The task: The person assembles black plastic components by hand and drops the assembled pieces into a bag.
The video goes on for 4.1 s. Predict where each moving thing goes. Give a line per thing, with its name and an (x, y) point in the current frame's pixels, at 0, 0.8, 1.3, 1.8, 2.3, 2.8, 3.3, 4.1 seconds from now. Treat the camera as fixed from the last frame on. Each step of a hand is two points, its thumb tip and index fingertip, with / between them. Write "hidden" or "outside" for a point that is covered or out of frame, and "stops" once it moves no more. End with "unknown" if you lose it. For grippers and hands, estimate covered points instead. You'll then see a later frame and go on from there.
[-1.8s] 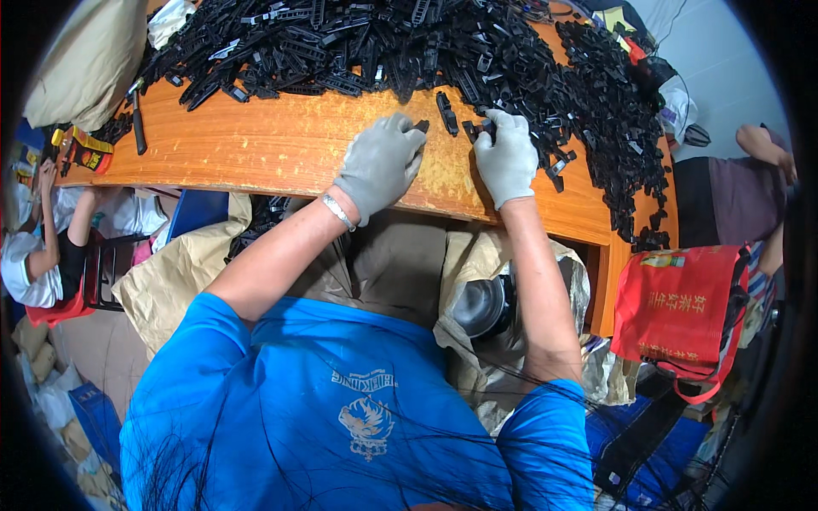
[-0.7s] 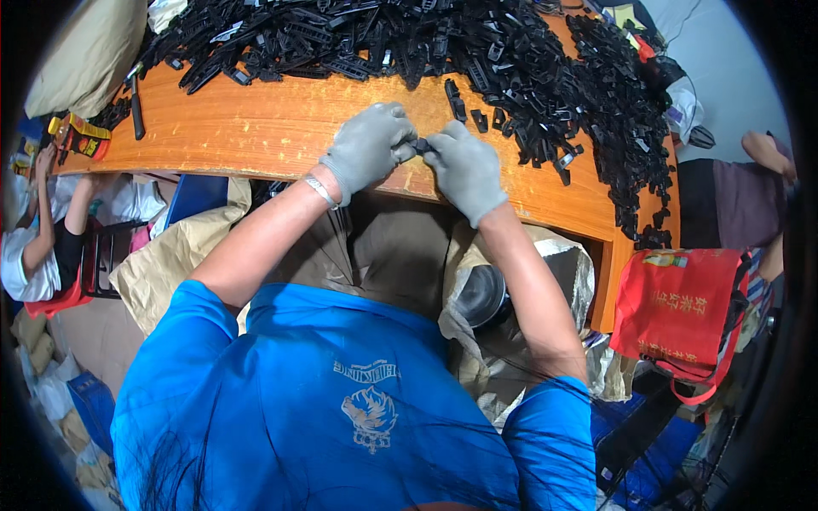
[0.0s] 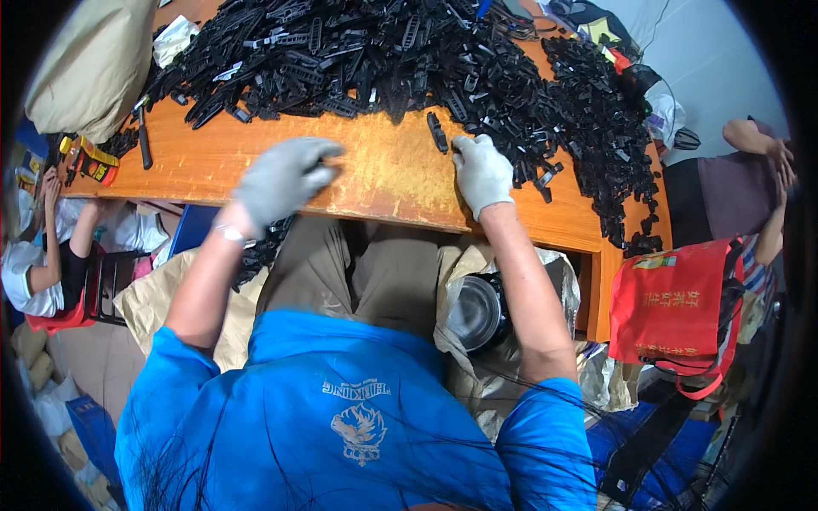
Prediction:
long black plastic clip: (437, 132) (426, 172) (419, 170) (248, 208) hidden hidden hidden hidden
small black plastic buckle: (455, 147) (452, 161) (426, 170) hidden hidden hidden hidden hidden
long black plastic clip: hidden hidden hidden hidden (396, 113) (399, 126) (386, 151) (395, 174)
small black plastic buckle: hidden hidden hidden hidden (455, 150) (440, 154) (432, 173) (412, 171)
left hand: (330, 172)/(336, 150) (413, 171)/(413, 162) (416, 175)/(411, 165) (243, 217)/(249, 201) (379, 124)/(396, 98) (392, 123)/(398, 111) (368, 156)/(365, 149) (384, 179)/(380, 169)
right hand: (457, 155)/(457, 145) (454, 169)/(456, 162) (431, 177)/(430, 166) (462, 166)/(467, 155) (465, 159)/(462, 144) (454, 164)/(448, 149) (438, 183)/(436, 168) (413, 178)/(413, 170)

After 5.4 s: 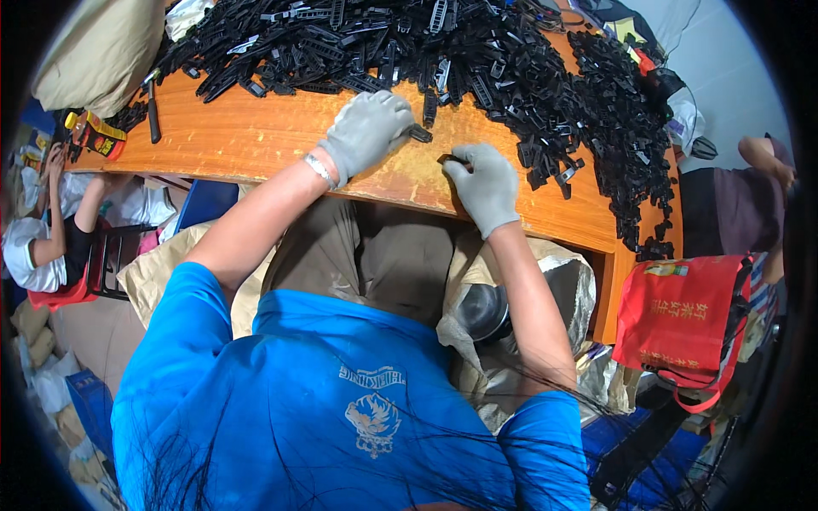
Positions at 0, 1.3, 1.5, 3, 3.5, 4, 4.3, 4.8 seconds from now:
long black plastic clip: (429, 109) (429, 109) (429, 109) (405, 139) (409, 145) (412, 142) (410, 133) (582, 220)
small black plastic buckle: hidden hidden hidden (469, 148) (427, 145) (445, 148) (447, 159) (437, 156)
left hand: (405, 135)/(402, 127) (252, 191)/(258, 176) (325, 146)/(334, 127) (411, 127)/(411, 121) (399, 153)/(395, 140) (397, 148)/(393, 143) (391, 141)/(390, 133) (571, 210)/(568, 204)
right hand: (449, 162)/(455, 152) (516, 153)/(525, 147) (515, 154)/(524, 146) (469, 157)/(472, 145) (427, 154)/(425, 143) (447, 158)/(449, 146) (442, 169)/(446, 156) (418, 164)/(419, 156)

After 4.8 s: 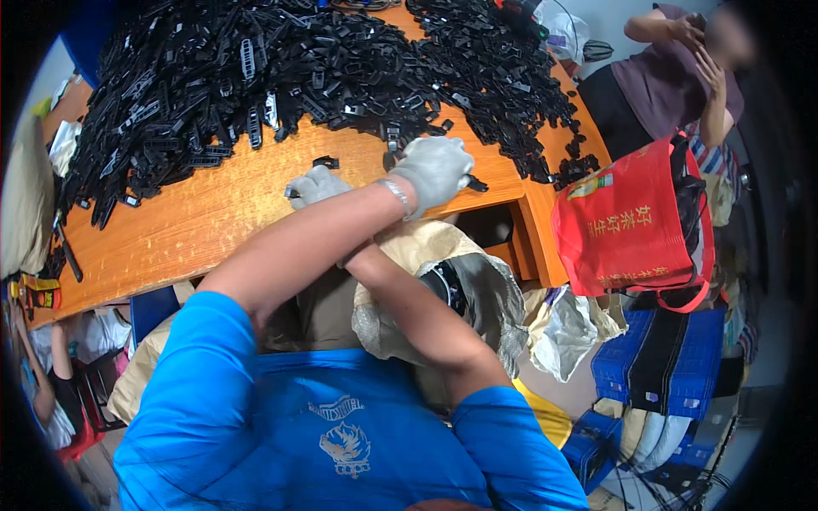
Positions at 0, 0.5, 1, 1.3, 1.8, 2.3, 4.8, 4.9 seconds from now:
long black plastic clip: (474, 184) (479, 163) stops
long black plastic clip: (254, 126) (254, 126) (259, 115) (260, 115) (255, 166) (258, 183) (260, 195) (259, 195)
left hand: (458, 179)/(455, 174) (291, 175)/(294, 159) (272, 141)/(268, 127) (271, 141)/(264, 141) (254, 176)/(247, 170) (255, 174)/(258, 168) (250, 207)/(243, 196) (250, 207)/(243, 196)
right hand: (293, 202)/(292, 194) (304, 202)/(303, 187) (308, 198)/(308, 185) (309, 196)/(309, 184) (308, 195)/(308, 184) (307, 195)/(307, 184) (509, 170)/(509, 167) (506, 171)/(505, 169)

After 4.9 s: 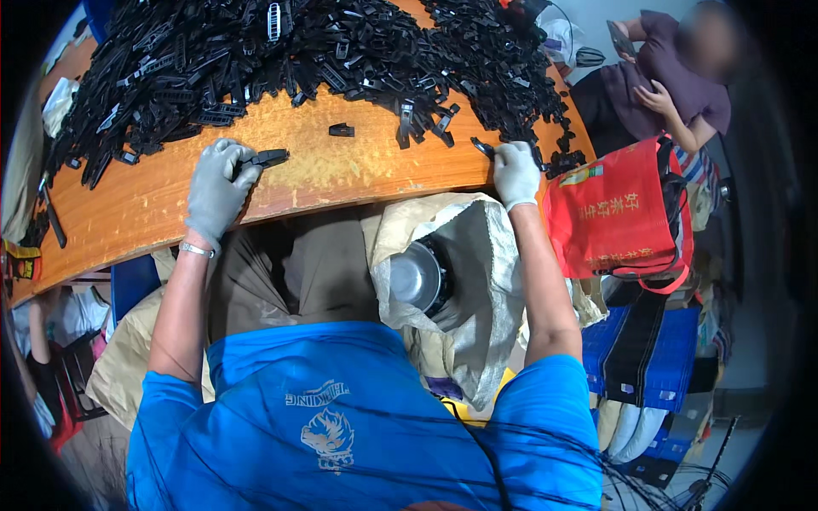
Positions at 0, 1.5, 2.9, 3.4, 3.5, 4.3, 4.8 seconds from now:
small black plastic buckle: (341, 130) (322, 150) (334, 164) (300, 155) (289, 156) hidden hidden
long black plastic clip: hidden hidden (274, 162) (275, 165) (271, 166) (156, 242) hidden
left hand: (252, 173)/(245, 161) (292, 96)/(304, 78) (282, 170)/(273, 154) (259, 176)/(258, 164) (259, 177)/(258, 166) (145, 252)/(145, 235) (269, 129)/(265, 117)
right hand: (498, 153)/(498, 151) (320, 155)/(313, 140) (337, 172)/(337, 163) (305, 164)/(303, 153) (296, 162)/(293, 152) (368, 142)/(372, 129) (359, 136)/(378, 142)

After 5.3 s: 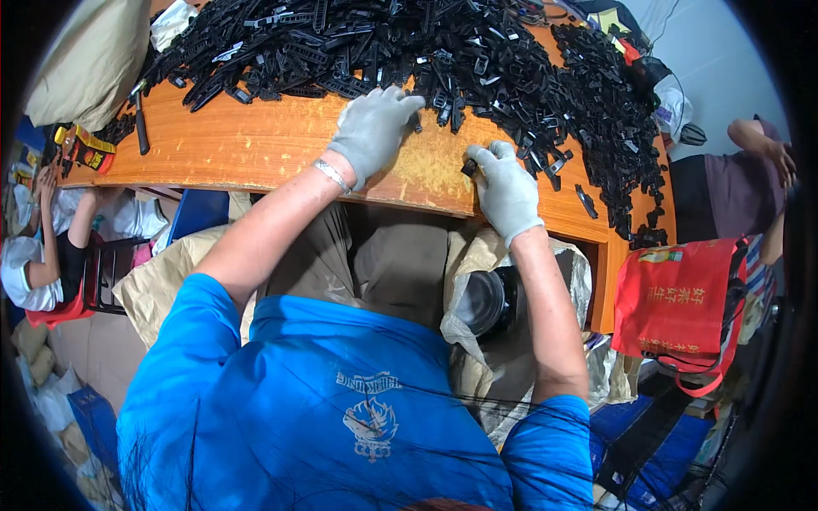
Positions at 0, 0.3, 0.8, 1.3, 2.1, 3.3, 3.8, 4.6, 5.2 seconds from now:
long black plastic clip: (414, 121) (414, 124) (410, 142) (406, 140) (393, 137) hidden hidden hidden hidden
small black plastic buckle: (469, 166) (468, 170) (463, 169) (452, 169) (402, 137) hidden hidden hidden hidden
long black plastic clip: hidden hidden hidden hidden hidden (436, 108) (439, 150) (414, 157) (315, 172)
small black plastic buckle: hidden hidden hidden hidden hidden (480, 162) (481, 163) (436, 158) hidden
left hand: (402, 123)/(414, 107) (398, 120)/(410, 111) (400, 139)/(402, 132) (389, 145)/(389, 133) (392, 147)/(389, 137) (428, 152)/(438, 141) (436, 149)/(440, 139) (404, 160)/(402, 148) (302, 179)/(301, 171)
right hand: (483, 171)/(473, 153) (474, 175)/(468, 160) (453, 182)/(465, 167) (451, 186)/(454, 159) (402, 148)/(406, 141) (479, 168)/(480, 149) (465, 171)/(472, 159) (438, 166)/(440, 153) (430, 172)/(430, 162)

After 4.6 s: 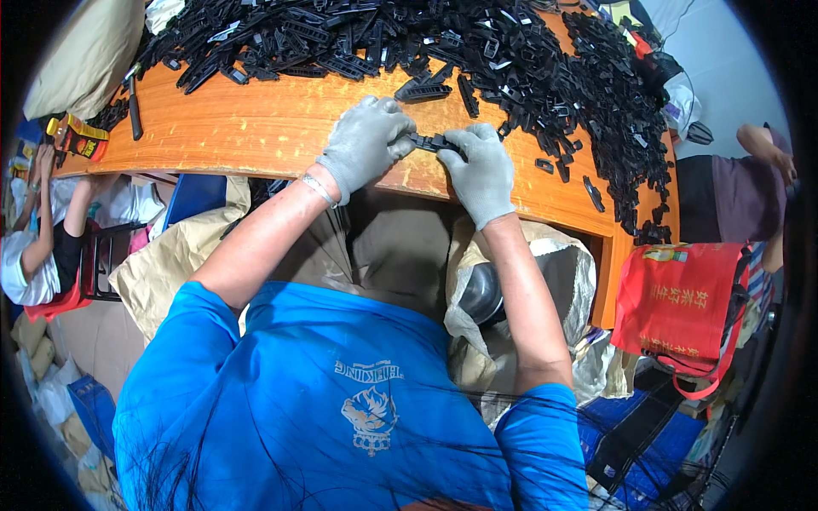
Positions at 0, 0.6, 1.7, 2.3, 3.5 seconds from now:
long black plastic clip: (421, 142) (316, 155) hidden hidden hidden
long black plastic clip: (426, 93) (426, 93) (421, 83) (411, 132) (407, 134)
small black plastic buckle: hidden hidden (480, 142) (459, 138) (427, 131)
left hand: (409, 145)/(408, 131) (301, 162)/(300, 154) (430, 100)/(438, 77) (388, 133)/(385, 124) (394, 135)/(392, 129)
right hand: (445, 151)/(447, 139) (436, 157)/(437, 148) (482, 156)/(481, 133) (467, 147)/(462, 133) (435, 141)/(432, 125)

